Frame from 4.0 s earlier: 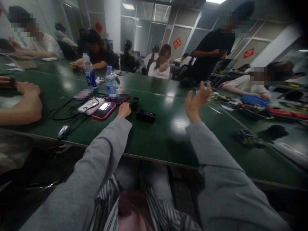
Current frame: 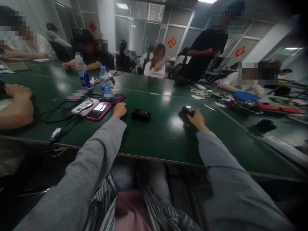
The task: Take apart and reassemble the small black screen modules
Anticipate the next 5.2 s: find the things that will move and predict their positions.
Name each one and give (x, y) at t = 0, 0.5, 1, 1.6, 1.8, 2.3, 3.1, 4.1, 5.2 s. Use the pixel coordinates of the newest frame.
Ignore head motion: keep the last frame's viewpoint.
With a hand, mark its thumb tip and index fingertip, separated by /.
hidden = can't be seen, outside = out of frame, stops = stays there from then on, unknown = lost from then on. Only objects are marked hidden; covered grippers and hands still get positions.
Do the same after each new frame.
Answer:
black plastic module cover: (188, 111) (143, 106) (144, 105) (144, 105) (143, 105) (147, 106) (150, 106) stops
right hand: (187, 115)/(192, 111) (146, 109)/(147, 102) (136, 118)/(134, 109) (152, 105)/(150, 100) (152, 105)/(147, 104) (152, 106)/(151, 109) (145, 111)/(144, 112) (139, 117)/(140, 111) (139, 117)/(140, 111)

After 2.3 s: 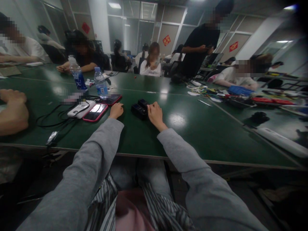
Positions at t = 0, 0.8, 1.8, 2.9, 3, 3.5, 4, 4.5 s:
right hand: (148, 105)/(147, 108) (141, 110)/(140, 111) (136, 116)/(136, 110) stops

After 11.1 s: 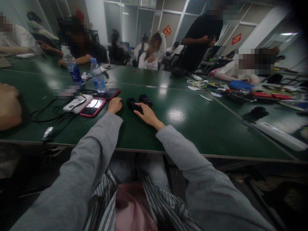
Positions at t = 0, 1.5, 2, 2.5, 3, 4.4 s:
black plastic module cover: (134, 105) (134, 107) (149, 95) (161, 102) (163, 103) (161, 101)
black plastic module cover: (145, 100) (145, 100) (145, 100) (145, 100) (145, 100) (152, 101)
right hand: (134, 111)/(135, 104) (138, 113)/(137, 106) (150, 102)/(153, 95) (162, 104)/(166, 101) (145, 103)/(147, 98) (156, 101)/(163, 98)

